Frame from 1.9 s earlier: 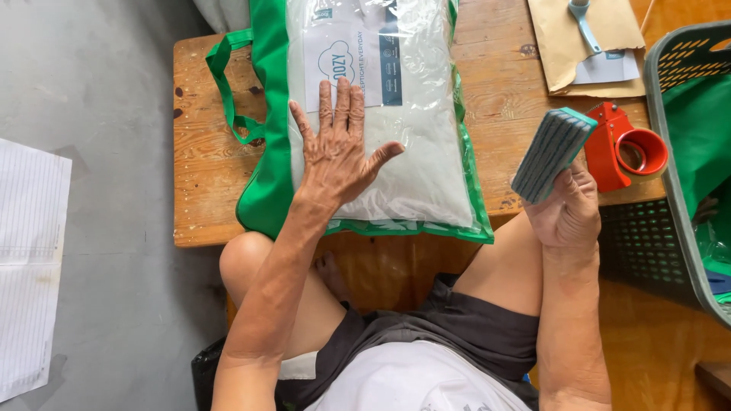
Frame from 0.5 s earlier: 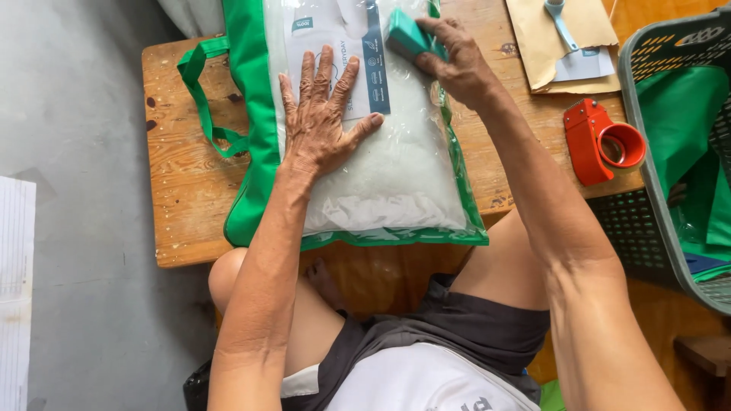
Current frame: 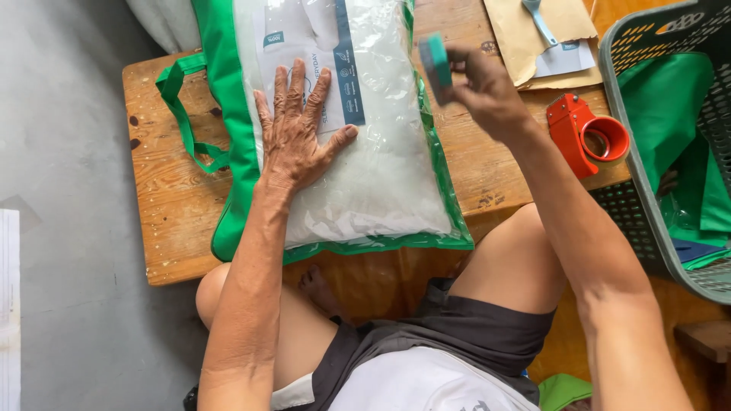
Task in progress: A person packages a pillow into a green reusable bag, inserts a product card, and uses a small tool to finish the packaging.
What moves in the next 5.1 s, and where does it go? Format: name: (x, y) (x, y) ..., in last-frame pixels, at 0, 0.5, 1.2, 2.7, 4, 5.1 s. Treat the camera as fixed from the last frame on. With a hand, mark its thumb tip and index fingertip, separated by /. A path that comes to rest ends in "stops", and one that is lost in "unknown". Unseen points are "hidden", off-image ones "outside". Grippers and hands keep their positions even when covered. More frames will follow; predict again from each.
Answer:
teal block brush: (435, 69) (424, 144) (414, 144) (419, 39) (428, 147) (443, 287)
left hand: (353, 129)/(326, 71) (354, 127)/(327, 71) (371, 141)/(352, 91) (380, 158)/(355, 97) stops
right hand: (442, 97)/(430, 64) (442, 159)/(420, 137) (427, 159)/(412, 135) (417, 60)/(432, 28) (427, 150)/(436, 121) (459, 290)/(435, 266)

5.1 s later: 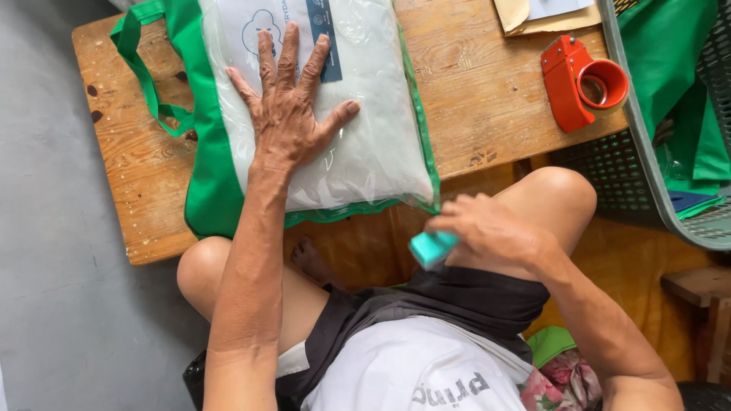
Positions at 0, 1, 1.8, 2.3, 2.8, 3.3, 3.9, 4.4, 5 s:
teal block brush: (435, 245) (411, 212) (391, 228) (350, 215) (309, 206) (289, 245) (278, 244) (254, 232) (281, 241)
left hand: (357, 106)/(326, 41) (344, 171)/(322, 137) (338, 209)/(334, 203) (322, 218)/(335, 223) (292, 220)/(301, 218) (277, 226)/(282, 227) (268, 230)/(268, 221) (227, 259)/(259, 233) (234, 256)/(277, 221)
right hand: (452, 247)/(426, 225) (419, 227)/(407, 197) (402, 228)/(387, 211) (361, 224)/(347, 204) (320, 221)/(304, 198) (305, 260)/(286, 228) (291, 250)/(272, 227) (270, 239)/(250, 228) (293, 248)/(275, 230)

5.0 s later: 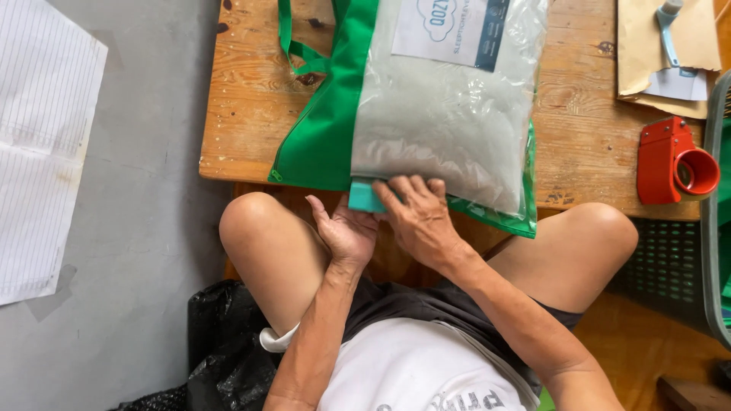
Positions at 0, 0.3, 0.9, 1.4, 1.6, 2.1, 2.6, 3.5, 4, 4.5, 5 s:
pillow in green and clear bag: (434, 57) (434, 48) (436, 56) (433, 56) (435, 54) (439, 54) (438, 58) (424, 47) (414, 54) (411, 40) (410, 43)
teal block brush: (375, 196) (390, 76) (366, 134) (457, 58) (423, 145) (479, 75) (473, 217) (473, 175) (415, 250) (381, 154) (565, 77)
left hand: (309, 197)/(360, 181) (352, 179)/(355, 164) (346, 176)/(368, 166) (368, 183)/(382, 195) (373, 182)/(385, 185) (396, 184)/(391, 192) (409, 181)/(415, 182) (398, 213)/(406, 221) (343, 194)/(351, 201) (359, 139)/(323, 82) (364, 148)/(334, 89)
right hand: (381, 207)/(375, 184) (405, 102)/(399, 64) (378, 145)/(363, 120) (454, 89)/(464, 45) (429, 166)/(431, 129) (480, 107)/(487, 65) (483, 219)/(475, 209) (468, 197)/(481, 163) (413, 264)/(416, 232) (392, 165)/(399, 138) (534, 91)/(577, 72)

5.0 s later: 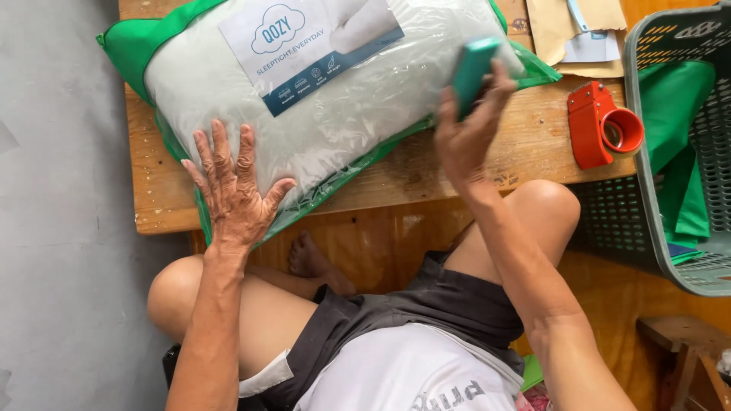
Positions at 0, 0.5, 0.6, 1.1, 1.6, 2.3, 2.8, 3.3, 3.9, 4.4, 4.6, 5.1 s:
teal block brush: (472, 75) (503, 57) (496, 48) (431, 16) (306, 66) (277, 82) outside outside outside (446, 23) (437, 55) (517, 61)
left hand: (296, 181)/(247, 130) (305, 189)/(255, 140) (305, 187)/(254, 138) (305, 194)/(258, 148) (317, 130)/(233, 68) (329, 154)/(257, 104) (335, 156)/(263, 108) (335, 159)/(265, 109) (335, 159)/(265, 109) (329, 159)/(261, 105) (327, 157)/(258, 103) (329, 161)/(257, 99)
right hand: (447, 94)/(481, 69) (486, 66)/(518, 30) (475, 62)/(511, 25) (422, 41)/outside (325, 81)/(298, 49) (299, 85)/(267, 64) (298, 20)/outside unknown

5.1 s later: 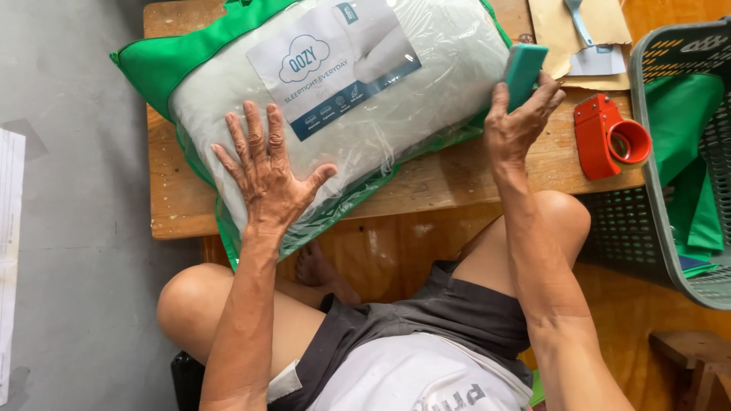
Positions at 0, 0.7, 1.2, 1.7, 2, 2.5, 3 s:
pillow in green and clear bag: (331, 85) (324, 73) (319, 72) (348, 87) (367, 75) (377, 83) (377, 56)
teal block brush: (523, 75) (554, 80) (412, 210) (456, 175) (411, 73) (431, 194) (425, 170)
left hand: (339, 170)/(273, 109) (313, 174)/(250, 87) (261, 92)/(213, 81) (310, 80)/(257, 29) (335, 49)/outside (339, 60)/(271, 20) (383, 121)/(322, 61)
right hand: (494, 89)/(524, 80) (532, 90)/(555, 87) (399, 222)/(422, 206) (445, 194)/(469, 152) (422, 97)/(420, 44) (454, 198)/(430, 182) (445, 174)/(423, 157)

